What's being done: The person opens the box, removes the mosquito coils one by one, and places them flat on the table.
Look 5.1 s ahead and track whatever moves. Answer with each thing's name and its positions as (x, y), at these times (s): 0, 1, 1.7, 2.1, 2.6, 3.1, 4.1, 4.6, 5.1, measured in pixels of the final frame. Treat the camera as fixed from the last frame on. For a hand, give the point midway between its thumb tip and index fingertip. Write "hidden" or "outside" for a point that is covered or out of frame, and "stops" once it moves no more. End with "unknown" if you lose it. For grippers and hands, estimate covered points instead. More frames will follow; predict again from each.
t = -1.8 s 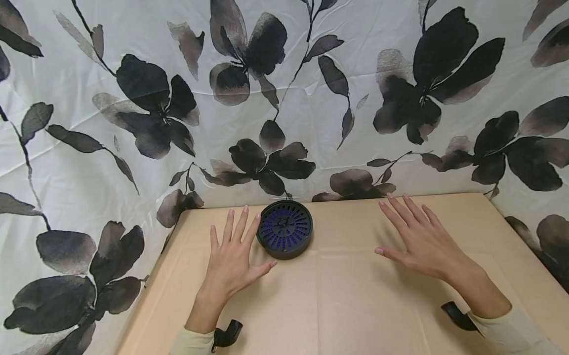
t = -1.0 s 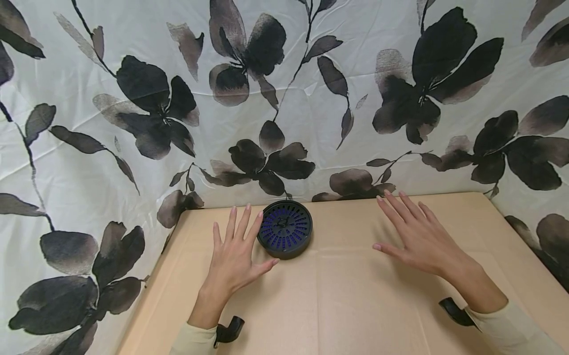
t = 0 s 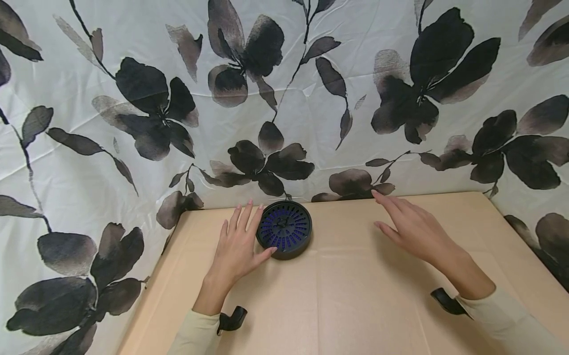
black round slotted lid: (284, 228) (284, 228) (284, 228) (284, 228) (284, 228) (288, 227) (288, 225) (285, 224) (271, 227)
left hand: (266, 229) (262, 222) (271, 220) (275, 220) (278, 220) (280, 221) (279, 222) (274, 221) (259, 224)
right hand: (376, 209) (355, 203) (342, 207) (333, 214) (324, 218) (315, 220) (309, 222) stops

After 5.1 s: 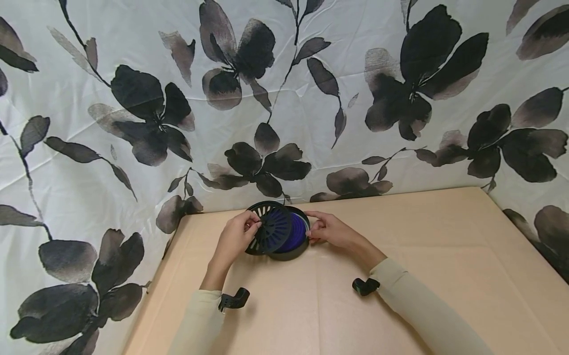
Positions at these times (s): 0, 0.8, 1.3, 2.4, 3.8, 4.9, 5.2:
black round slotted lid: (268, 228) (247, 229) (235, 233) (224, 242) stops
left hand: (256, 225) (237, 226) (225, 230) (215, 238) (240, 228) (257, 230) (258, 231)

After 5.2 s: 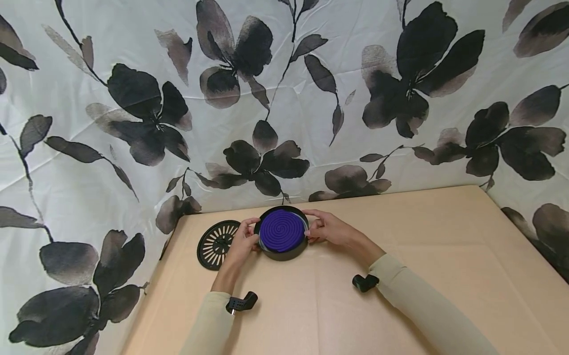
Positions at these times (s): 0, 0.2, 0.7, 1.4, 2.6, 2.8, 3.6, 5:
right hand: (303, 224) (304, 224) (303, 221) (305, 217) (300, 225) (303, 222) (293, 215) (282, 214)

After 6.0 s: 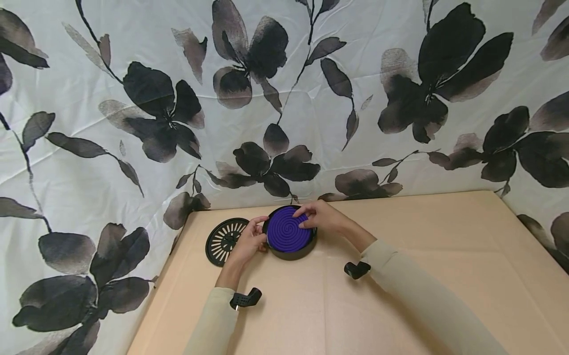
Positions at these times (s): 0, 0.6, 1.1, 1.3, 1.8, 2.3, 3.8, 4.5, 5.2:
purple mosquito coil: (290, 229) (290, 229) (301, 225) (305, 224) (314, 217) (324, 217) (343, 222) stops
right hand: (295, 223) (298, 222) (309, 217) (314, 216) (323, 209) (333, 209) (350, 214) stops

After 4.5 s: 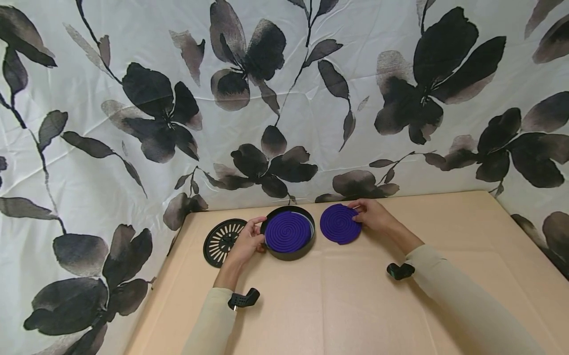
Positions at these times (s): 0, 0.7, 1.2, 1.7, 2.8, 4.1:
right hand: (351, 214) (351, 213) (344, 210) (330, 210) (303, 213) (294, 219)

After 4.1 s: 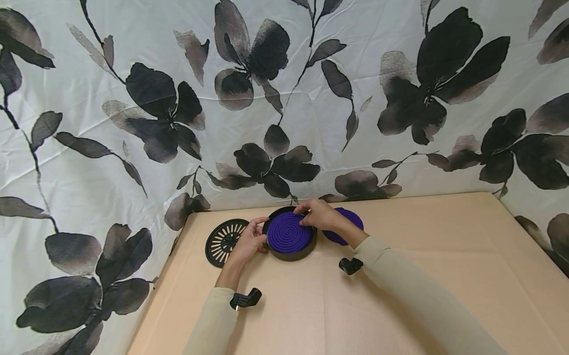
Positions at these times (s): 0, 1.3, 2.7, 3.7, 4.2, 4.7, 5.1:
purple mosquito coil: (290, 233) (290, 231) (305, 232) (324, 223) (335, 225) (346, 231) (355, 231)
right hand: (296, 219) (297, 223) (313, 224) (333, 214) (342, 216) (356, 222) (365, 221)

